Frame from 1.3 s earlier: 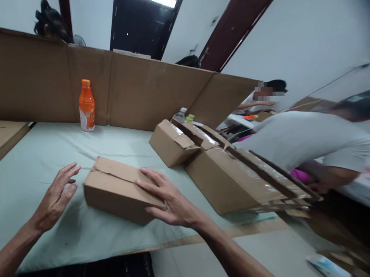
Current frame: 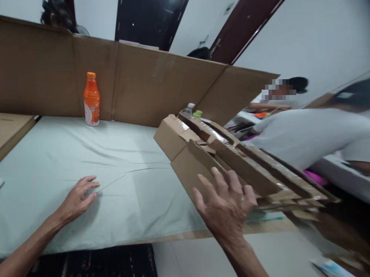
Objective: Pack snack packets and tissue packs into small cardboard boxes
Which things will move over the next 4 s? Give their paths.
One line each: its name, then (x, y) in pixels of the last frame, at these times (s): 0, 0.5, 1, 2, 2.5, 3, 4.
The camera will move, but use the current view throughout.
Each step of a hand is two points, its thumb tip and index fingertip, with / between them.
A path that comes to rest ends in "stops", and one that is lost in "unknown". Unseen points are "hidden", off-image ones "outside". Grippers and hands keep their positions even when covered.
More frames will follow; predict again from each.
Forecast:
right hand: (198, 185)/(198, 174) (172, 204)/(169, 185) (152, 215)/(151, 206) (148, 210)/(146, 203) (147, 205)/(145, 198) (145, 204)/(143, 198) (188, 199)/(194, 186)

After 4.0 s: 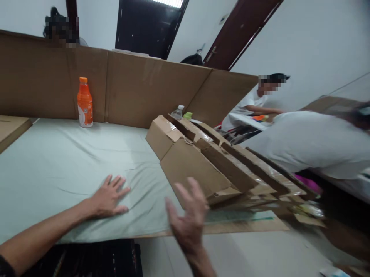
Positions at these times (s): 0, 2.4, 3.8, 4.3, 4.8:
small cardboard box: (195, 171) (120, 188) hidden outside outside
pink and white snack packets: hidden (125, 92) (93, 127) stops
left hand: (126, 212)/(129, 189) (84, 209)/(82, 163) unknown
right hand: (168, 196)/(173, 183) (132, 105)/(129, 103) (131, 163)/(131, 164) (154, 150)/(154, 148) (162, 138)/(161, 131)

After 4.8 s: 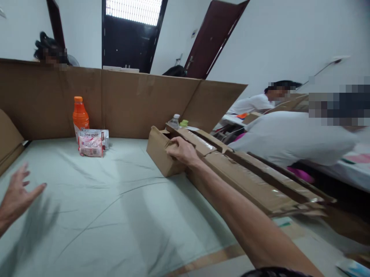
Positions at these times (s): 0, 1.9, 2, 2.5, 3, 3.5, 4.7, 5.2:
small cardboard box: (165, 152) (143, 212) (125, 212) (116, 222) (111, 213) (115, 213) outside hidden
red and white snack packets: hidden (204, 146) (187, 126) (106, 161) stops
orange and clear snack packet: hidden (112, 225) (112, 225) (112, 225) (96, 225) (94, 227) (107, 174) (108, 163)
left hand: (53, 183)/(38, 161) (107, 251)/(97, 187) (83, 259)/(76, 194) (61, 272)/(55, 204) (67, 263)/(57, 203) (68, 274)/(57, 205) outside unknown
right hand: (169, 153)/(166, 146) (201, 158)/(214, 181) (185, 138)/(194, 155) (116, 144)/(114, 144) (107, 211)/(106, 213) (105, 217)/(104, 220) (117, 169)/(115, 168) (162, 185)/(158, 180)

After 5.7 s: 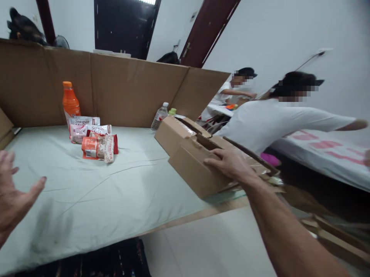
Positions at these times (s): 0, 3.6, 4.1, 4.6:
small cardboard box: (205, 168) (27, 137) (24, 133) (21, 128)
left hand: (51, 178)/(21, 150) (31, 147)/outside unknown
right hand: (205, 158)/(206, 158) (124, 161)/(127, 154) (174, 153)/(177, 143) (180, 131)/(183, 128)

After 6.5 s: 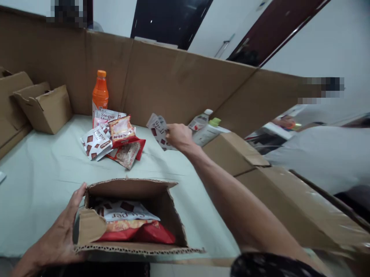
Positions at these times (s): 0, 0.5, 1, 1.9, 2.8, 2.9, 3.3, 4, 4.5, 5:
small cardboard box: (133, 218) (129, 216) (133, 210) (102, 182) (23, 131) (28, 132) stops
small cardboard box: (301, 212) (301, 212) (301, 212) (301, 212) (301, 212) (301, 212) (277, 198) (152, 208) (147, 232) (165, 230)
white chocolate-print snack packet: (159, 131) (155, 144) stops
red snack packet bunch: (132, 225) (127, 223) (203, 138) (144, 132) stops
long clear snack bag with red ends: hidden hidden hidden hidden hidden hidden hidden (169, 215) (143, 233) (274, 131)
left hand: (92, 245)/(79, 187) (95, 246)/(86, 184) (93, 234)/(84, 183) (70, 222)/(41, 173) (25, 149)/outside unknown
right hand: (159, 129)/(165, 135) (143, 232)/(136, 226) (200, 150)/(196, 152) (154, 148)/(152, 145) (161, 185)/(156, 181) (179, 186)/(174, 179) (311, 194)/(334, 202) (215, 248)/(196, 248) (164, 255)/(145, 233) (302, 161)/(291, 151)

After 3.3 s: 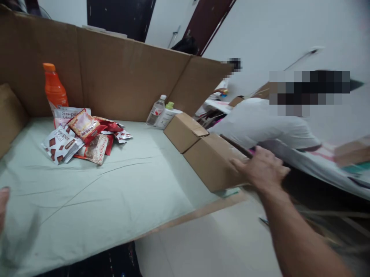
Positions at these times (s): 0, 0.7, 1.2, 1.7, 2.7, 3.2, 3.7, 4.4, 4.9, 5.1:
small cardboard box: (217, 162) (125, 210) (116, 227) (130, 218) (23, 122) (32, 116) stops
small cardboard box with tissue packs: (184, 132) (184, 132) (184, 132) (184, 132) (184, 132) (183, 130) (183, 149) (183, 221) (92, 229) (90, 231)
long clear snack bag with red ends: hidden (131, 201) (113, 225) (185, 113) (134, 158) stops
right hand: (229, 154)/(240, 156) (162, 217)/(151, 222) (130, 238)/(113, 225) (199, 133)/(198, 126) (169, 163)/(166, 162) (193, 132)/(202, 126) unknown

